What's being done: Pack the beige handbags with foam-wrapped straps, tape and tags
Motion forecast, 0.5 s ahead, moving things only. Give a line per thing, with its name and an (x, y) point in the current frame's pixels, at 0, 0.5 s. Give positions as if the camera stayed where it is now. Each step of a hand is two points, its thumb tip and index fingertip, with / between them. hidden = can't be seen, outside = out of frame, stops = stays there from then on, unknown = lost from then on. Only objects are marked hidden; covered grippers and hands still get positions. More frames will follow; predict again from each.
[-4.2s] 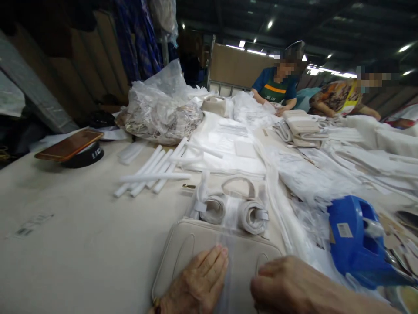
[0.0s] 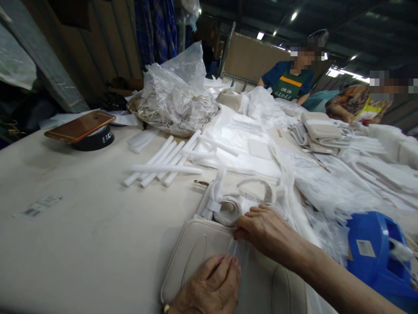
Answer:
beige handbag with foam-wrapped straps: (232, 246) (239, 255)
left hand: (235, 286)/(241, 272) (232, 293)/(238, 294)
right hand: (237, 234)/(243, 233) (242, 294)/(227, 267)

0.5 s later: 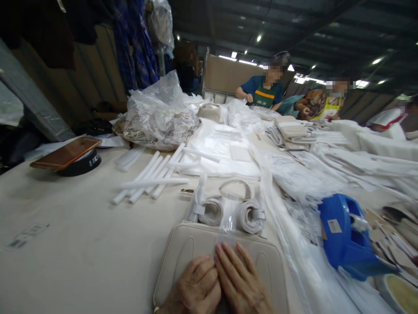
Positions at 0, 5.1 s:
beige handbag with foam-wrapped straps: (223, 249) (230, 219)
left hand: (218, 283)/(225, 285) (240, 290)/(240, 303)
right hand: (226, 280)/(213, 261) (269, 290)/(252, 270)

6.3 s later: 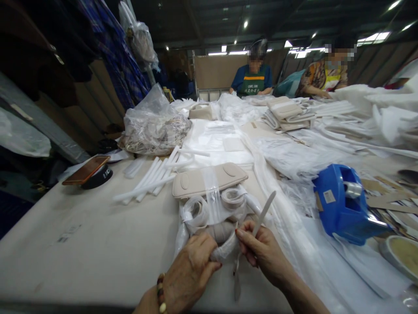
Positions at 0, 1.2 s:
thin beige strap with tag: (248, 240) (226, 278)
left hand: (215, 266)/(219, 258) (218, 243)/(217, 260)
right hand: (236, 226)/(241, 237) (223, 282)/(220, 290)

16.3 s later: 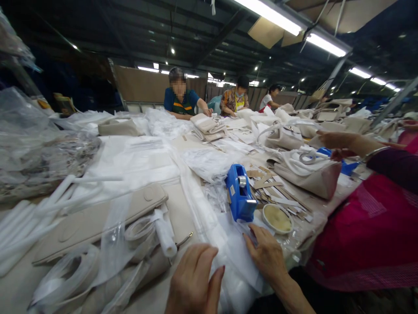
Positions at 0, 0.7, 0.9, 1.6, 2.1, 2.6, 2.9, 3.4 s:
thin white wrapping sheet: (243, 249) (243, 249) (245, 238) (250, 242) (247, 243) (246, 231) (246, 237) (245, 231)
left hand: (212, 265)/(219, 253) (251, 210)/(250, 205) (251, 209)/(251, 204) (246, 206)/(243, 198) (238, 223)/(238, 221) (243, 220)/(242, 223) (246, 222)/(244, 223) (240, 219)/(244, 220)
right hand: (246, 234)/(248, 227) (263, 251)/(263, 238) (263, 241)/(257, 238) (266, 245)/(271, 252) (260, 255)/(266, 263) (256, 213)/(261, 218) (245, 215)/(251, 217) (242, 211)/(246, 215)

